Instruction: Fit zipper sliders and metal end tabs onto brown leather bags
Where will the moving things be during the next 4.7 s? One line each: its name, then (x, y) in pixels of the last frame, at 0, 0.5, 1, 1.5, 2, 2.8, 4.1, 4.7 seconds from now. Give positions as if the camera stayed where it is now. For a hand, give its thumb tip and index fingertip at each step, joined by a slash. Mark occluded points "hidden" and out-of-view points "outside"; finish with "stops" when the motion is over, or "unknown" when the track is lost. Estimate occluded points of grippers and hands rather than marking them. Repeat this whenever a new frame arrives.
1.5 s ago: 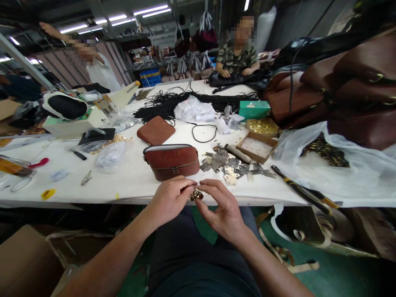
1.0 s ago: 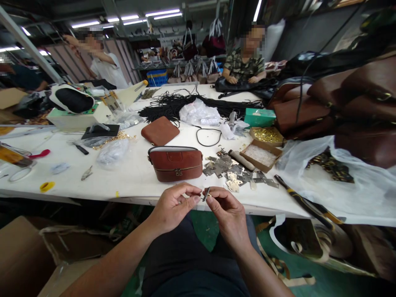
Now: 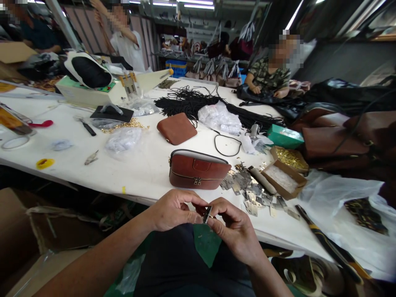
brown leather bag with open top: (198, 170) (203, 171) (201, 171) (200, 169) (200, 169) (199, 169) (198, 184) (192, 216)
gold metal clasp: (207, 214) (210, 178) (206, 173) (205, 172) (204, 173) (202, 170) (205, 194) (210, 205)
left hand: (205, 221)/(210, 206) (196, 169)/(202, 156) (193, 167)/(200, 164) (194, 169)/(207, 170) (193, 170)/(202, 172) (195, 172)/(199, 173) (201, 189)/(206, 189) (208, 202)/(215, 202)
right hand: (209, 220)/(211, 220) (208, 181)/(210, 183) (206, 176)/(206, 178) (205, 174)/(205, 176) (204, 174)/(205, 178) (202, 173)/(203, 176) (210, 191)/(213, 194) (220, 200)/(224, 209)

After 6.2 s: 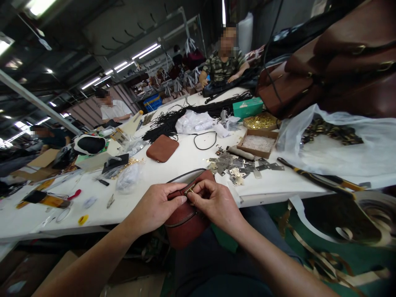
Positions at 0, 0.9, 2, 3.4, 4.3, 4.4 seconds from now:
brown leather bag with open top: (187, 214) (187, 222) (194, 202) (200, 202) stops
small metal backing plate: hidden hidden hidden (233, 179) (235, 181) (220, 197)
left hand: (186, 198)/(195, 185) (187, 196)/(194, 182) (209, 246)/(215, 231) (215, 246)/(223, 209) (208, 239)/(221, 215) (208, 240)/(221, 215)
right hand: (189, 192)/(193, 198) (191, 190)/(196, 204) (210, 204)/(214, 208) (237, 181)/(238, 177) (234, 181)/(235, 180) (220, 193)/(219, 192)

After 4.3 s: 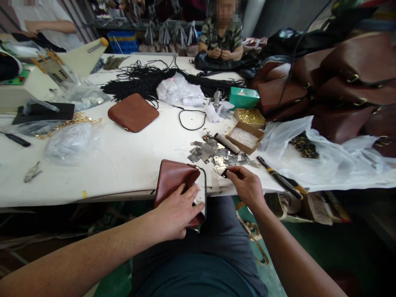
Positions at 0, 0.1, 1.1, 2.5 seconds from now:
small metal backing plate: (225, 172) (208, 187) (199, 193) (199, 193)
right hand: (225, 173)/(224, 171) (210, 183)/(206, 181) (199, 189)/(197, 190) (225, 143)/(226, 137)

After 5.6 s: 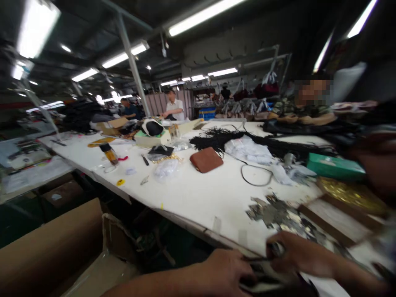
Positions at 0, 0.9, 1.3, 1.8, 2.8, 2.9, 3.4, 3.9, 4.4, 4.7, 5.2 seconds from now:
brown leather bag with open top: (272, 280) outside outside outside outside outside outside outside outside outside (251, 296)
small metal backing plate: hidden (245, 257) hidden hidden hidden hidden (246, 266) (267, 274) (267, 270) (263, 266) hidden
hand tool with grey cylindrical handle: hidden (253, 213) (279, 245) (280, 252) (255, 251) (265, 251) (293, 228) (303, 231) stops
left hand: outside/(256, 283) (262, 289)/(251, 274) (261, 280)/(251, 270) (261, 282)/(250, 272) (259, 285)/(244, 276) (258, 282)/(241, 273) (236, 280)/(233, 270) (256, 295)/(254, 281) (257, 289)/(256, 273) (256, 287)/(259, 254) (256, 283)/(264, 261)

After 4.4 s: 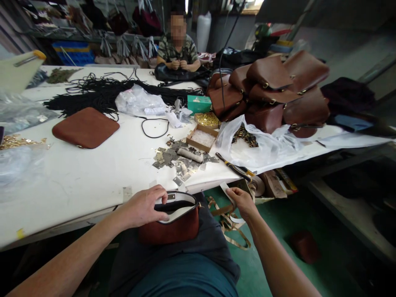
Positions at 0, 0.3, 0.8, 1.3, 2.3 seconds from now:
white tape strip: (230, 200) (199, 189) (216, 210) (219, 209) (230, 224)
left hand: (165, 214)/(164, 205) (165, 213)/(164, 190) (164, 211)/(169, 191) (169, 198)/(170, 197) (169, 197)/(167, 197)
right hand: (226, 188)/(227, 193) (201, 191)/(206, 197) (171, 198)/(176, 201) (173, 197)/(177, 199) (171, 226)/(176, 232)

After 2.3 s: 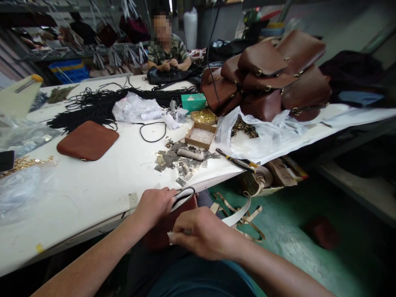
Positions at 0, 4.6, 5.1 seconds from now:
brown leather bag with open top: (170, 219) (333, 75) hidden
brown leather zippered bag: (88, 140) hidden (91, 133)
right hand: (176, 226)/(181, 232) (316, 98)/(323, 94) unknown

